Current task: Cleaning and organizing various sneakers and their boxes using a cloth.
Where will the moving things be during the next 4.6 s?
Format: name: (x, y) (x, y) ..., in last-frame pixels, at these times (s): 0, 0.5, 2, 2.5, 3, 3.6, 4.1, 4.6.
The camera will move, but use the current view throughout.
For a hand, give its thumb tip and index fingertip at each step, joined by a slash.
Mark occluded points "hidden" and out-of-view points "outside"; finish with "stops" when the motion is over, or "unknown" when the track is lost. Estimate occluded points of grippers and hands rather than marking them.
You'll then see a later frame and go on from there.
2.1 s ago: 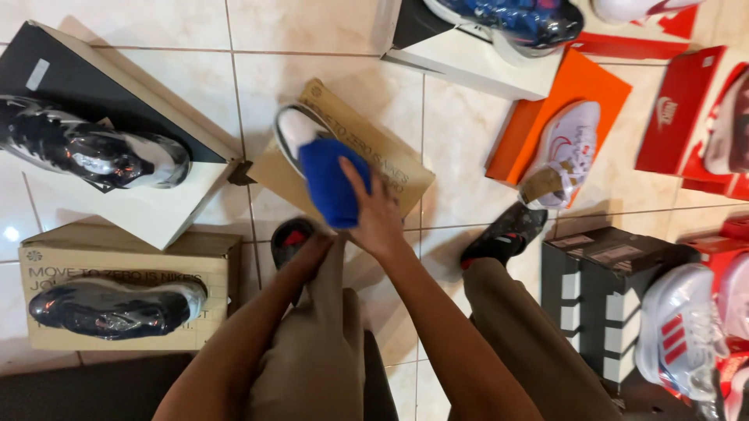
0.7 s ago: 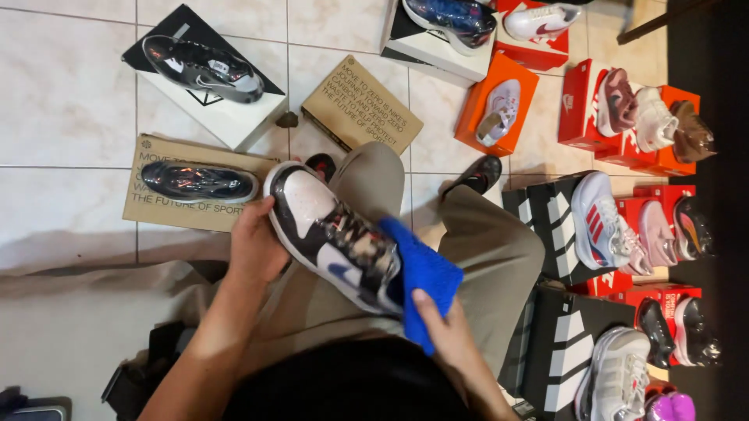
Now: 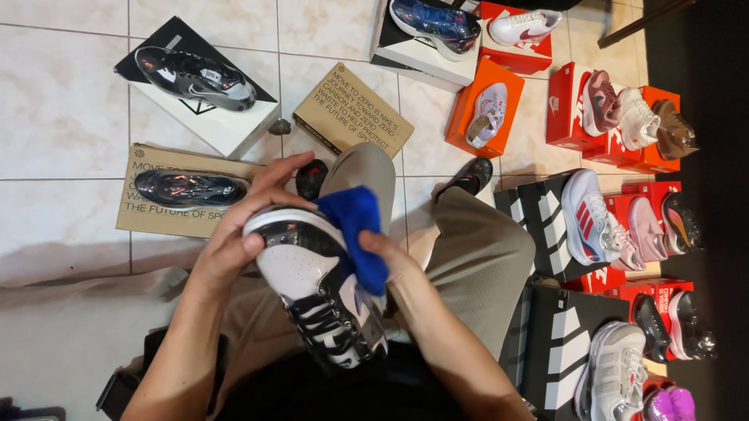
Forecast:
blue cloth: (358, 232) (450, 275) (403, 146) (382, 127) (358, 131) (428, 191) (391, 163) (356, 101)
black and white sneaker with blue swoosh: (318, 287) (311, 254) (346, 239) (345, 238) (343, 237) (376, 124) (369, 99) (349, 64)
brown cardboard Nike shoebox: (352, 113) (352, 113) (352, 113) (352, 113) (352, 113) (352, 113) (366, 92) (339, 68)
left hand: (262, 252)/(321, 200) (217, 201)/(246, 177) (240, 233)/(268, 206) unknown
right hand: (359, 242)/(347, 231) (437, 296)/(433, 276) (394, 152)/(418, 146) (363, 152)/(383, 127) (353, 159)/(354, 129) (438, 189)/(430, 191) (393, 148)/(393, 151) (349, 96)/(353, 102)

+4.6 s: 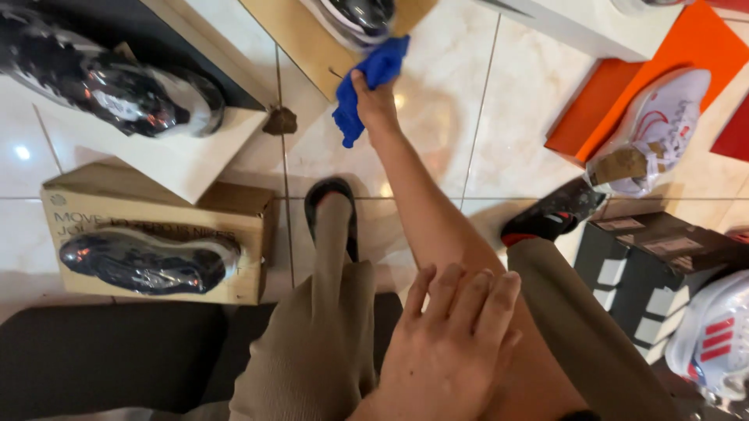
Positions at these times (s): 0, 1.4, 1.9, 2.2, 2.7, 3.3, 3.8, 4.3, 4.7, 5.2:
blue cloth: (370, 82) (375, 167) (524, 229) (447, 193) (450, 226) outside outside outside outside outside
black and white sneaker with blue swoosh: (355, 19) (217, 5) stops
brown cardboard Nike shoebox: (334, 35) (221, 52) stops
navy blue sneaker: hidden (469, 95) (389, 193) (395, 175) (393, 199) outside outside outside outside outside
black and white shoebox with triangle logo: (585, 23) (466, 94) (376, 178) stops
left hand: (515, 331)/(512, 273) (548, 342)/(545, 290) outside (549, 345)/(522, 292) (347, 152)/(333, 160) outside outside outside outside outside
right hand: (357, 78)/(367, 77) (417, 130)/(400, 130) (454, 251)/(476, 232) (431, 232)/(455, 169) (437, 261)/(451, 215) outside outside outside outside outside

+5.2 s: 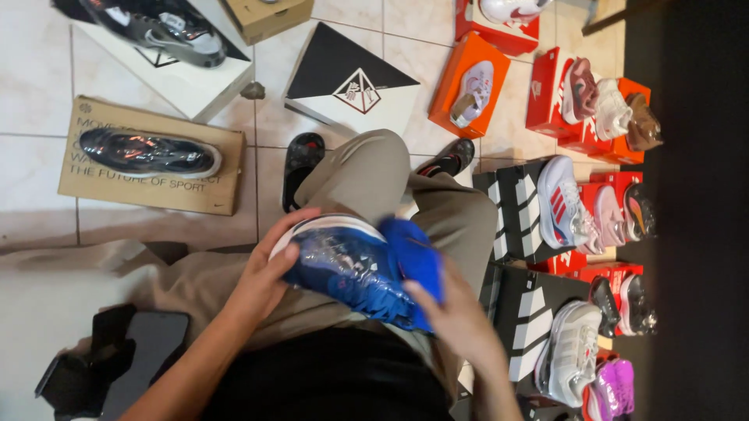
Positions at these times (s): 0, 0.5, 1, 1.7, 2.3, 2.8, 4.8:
blue cloth: (414, 263) (393, 253) (423, 237) (503, 241) (396, 167) (372, 114) (513, 159)
navy blue sneaker: (351, 269) (349, 243) (368, 234) (364, 231) (393, 26) outside (347, 126)
left hand: (300, 249)/(319, 213) (282, 205)/(299, 190) (320, 183)/(327, 170) (256, 189)/(282, 176) (287, 56)/(309, 53) (309, 12)/(313, 16) (329, 154)/(327, 152)
right hand: (408, 282)/(419, 249) (380, 276)/(362, 267) (426, 284)/(434, 242) (533, 252)/(509, 240) (424, 154)/(417, 164) (344, 125)/(357, 115) (517, 169)/(517, 167)

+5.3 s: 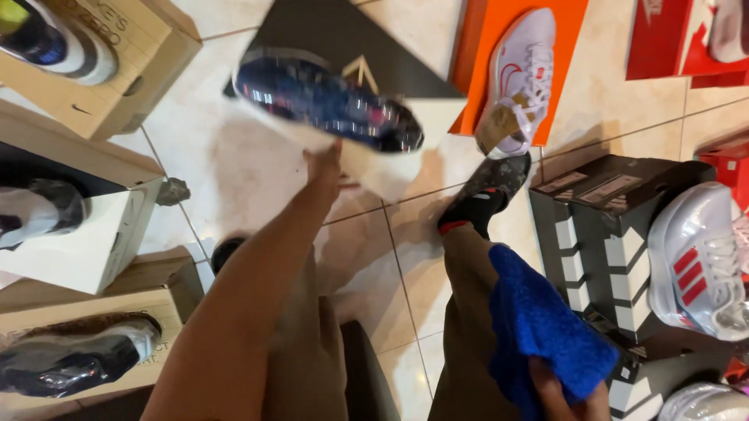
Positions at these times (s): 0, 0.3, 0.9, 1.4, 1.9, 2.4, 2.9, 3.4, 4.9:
blue cloth: (541, 330) (511, 384) (439, 304) (409, 246) (404, 221) (459, 127) (435, 252) (463, 273) outside
navy blue sneaker: (328, 102) (349, 62) outside stops
black and white shoebox with triangle logo: (345, 88) (323, 93) outside stops
pale lilac sneaker with red swoosh: (517, 82) (517, 82) (517, 82) (517, 82) (517, 82) (517, 82) (467, 168) (412, 211) (316, 326)
orange Nike shoebox: (515, 68) (515, 68) (515, 68) (515, 68) (515, 68) (558, 40) (448, 133) (366, 186) (366, 186)
left hand: (335, 137)/(309, 150) (298, 84)/(288, 81) (272, 227)/(280, 209) (473, 393)/(492, 362) (468, 355)/(467, 306) (477, 382)/(470, 315) (475, 363)/(468, 306) (476, 362)/(450, 319) outside
right hand: (541, 370)/(545, 342) (509, 367)/(518, 346) (437, 328)/(438, 307) (432, 256)/(442, 233) (444, 177)/(435, 177) (492, 101)/(463, 105) (450, 212)/(462, 201) (464, 273)/(473, 256) outside

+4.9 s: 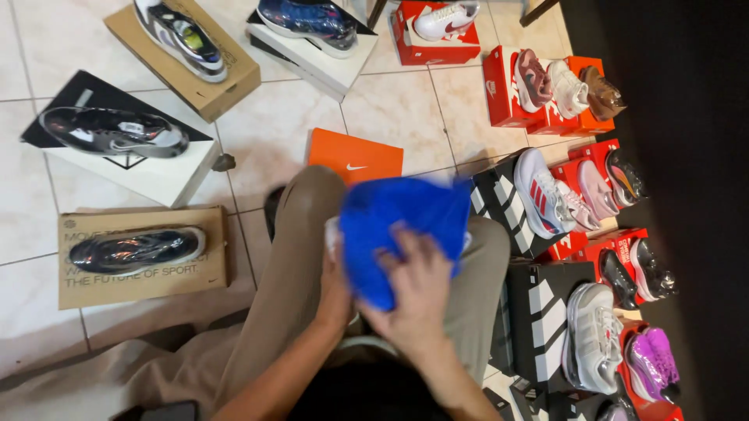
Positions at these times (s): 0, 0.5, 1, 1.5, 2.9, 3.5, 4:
blue cloth: (401, 232) (307, 288) (369, 263) (424, 236) (364, 177) (466, 201) (489, 182)
pale lilac sneaker with red swoosh: (337, 237) (394, 264) (323, 273) (302, 254) (379, 295) (346, 260) (365, 204)
left hand: (338, 240)/(349, 224) (311, 279)/(310, 264) (273, 297)/(299, 250) (206, 294)/(226, 257) (356, 275)/(353, 264) (287, 206)/(304, 202) (337, 159)/(345, 170)
right hand: (365, 282)/(386, 243) (301, 357)/(299, 278) (339, 315)/(346, 256) (432, 247)/(431, 244) (364, 210)/(355, 179) (474, 209)/(474, 205) (496, 191)/(496, 182)

